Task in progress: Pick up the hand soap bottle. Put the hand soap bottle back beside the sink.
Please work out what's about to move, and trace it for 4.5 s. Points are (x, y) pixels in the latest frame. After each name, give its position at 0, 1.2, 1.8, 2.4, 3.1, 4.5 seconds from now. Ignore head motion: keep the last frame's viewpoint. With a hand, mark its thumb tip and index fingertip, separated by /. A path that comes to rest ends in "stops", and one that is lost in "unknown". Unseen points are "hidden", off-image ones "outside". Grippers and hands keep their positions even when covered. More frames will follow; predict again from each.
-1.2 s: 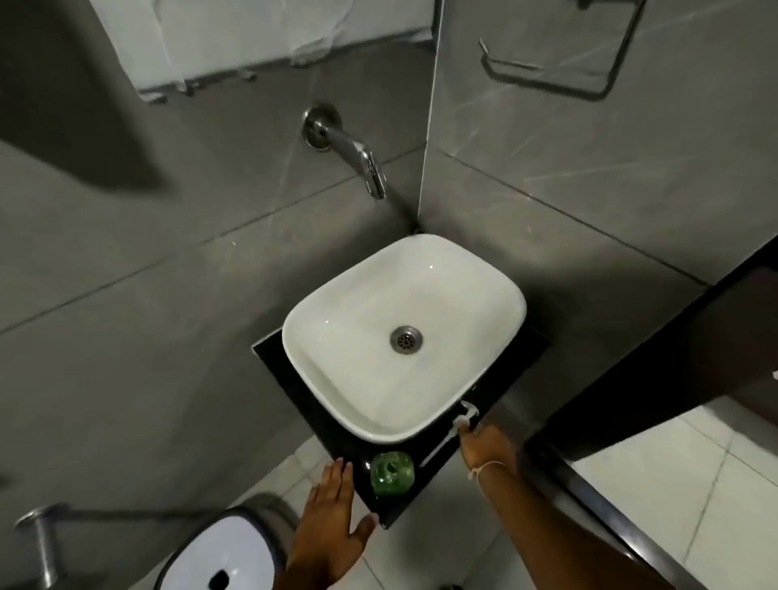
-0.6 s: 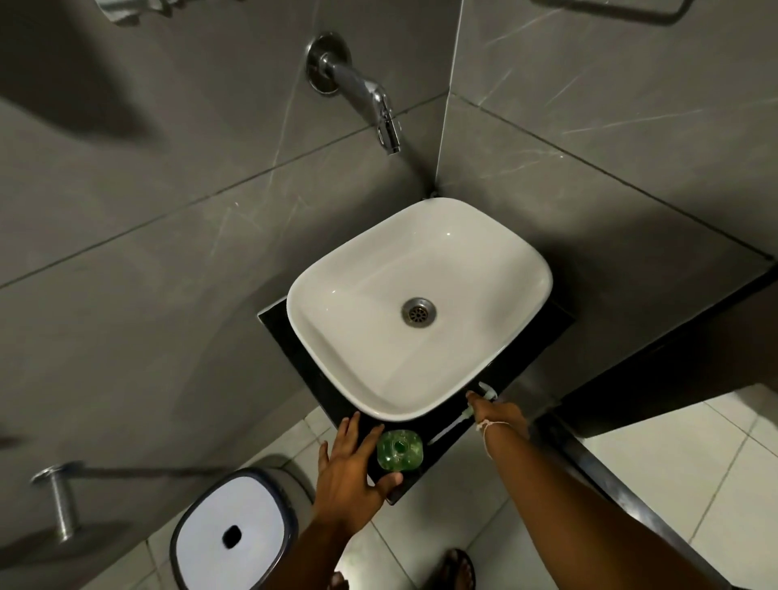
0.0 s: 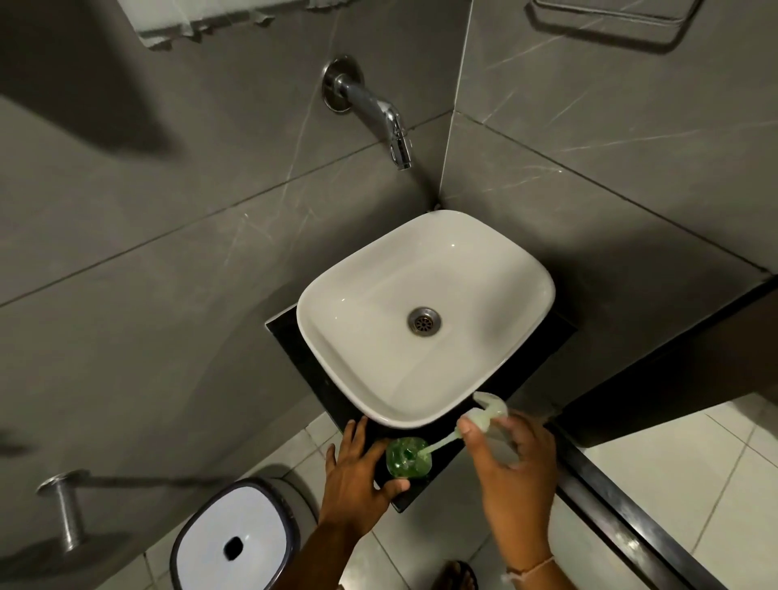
white soap pump with tube: (479, 417) (406, 451) (405, 453) (409, 452) (412, 452) (406, 456)
right hand: (460, 420)/(479, 426) (403, 467)/(414, 447) (396, 468)/(415, 451) (395, 465)/(412, 459) (389, 466)/(412, 439) (401, 467)/(407, 439)

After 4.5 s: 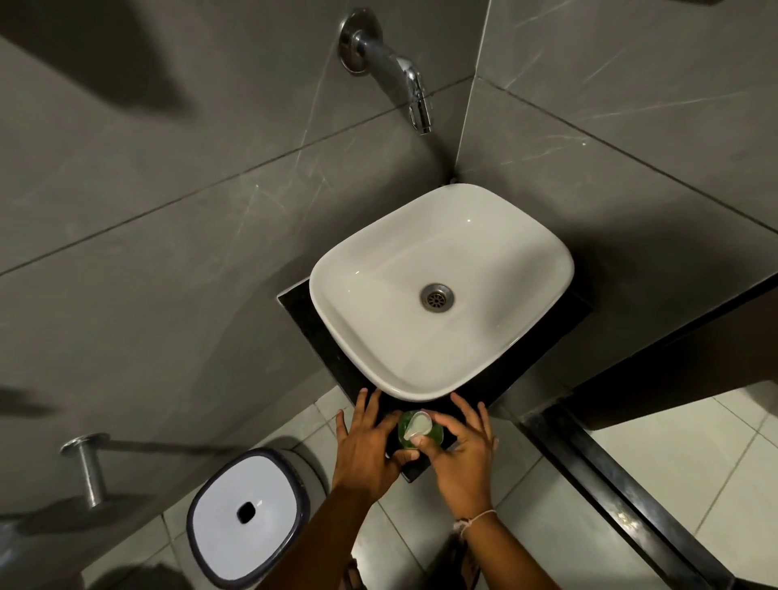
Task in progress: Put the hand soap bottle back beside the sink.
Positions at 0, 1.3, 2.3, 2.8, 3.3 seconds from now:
right hand: (413, 438)/(420, 410) (403, 434)/(424, 409) (405, 433)/(418, 410) (410, 442)/(433, 408) (436, 424)/(425, 404)

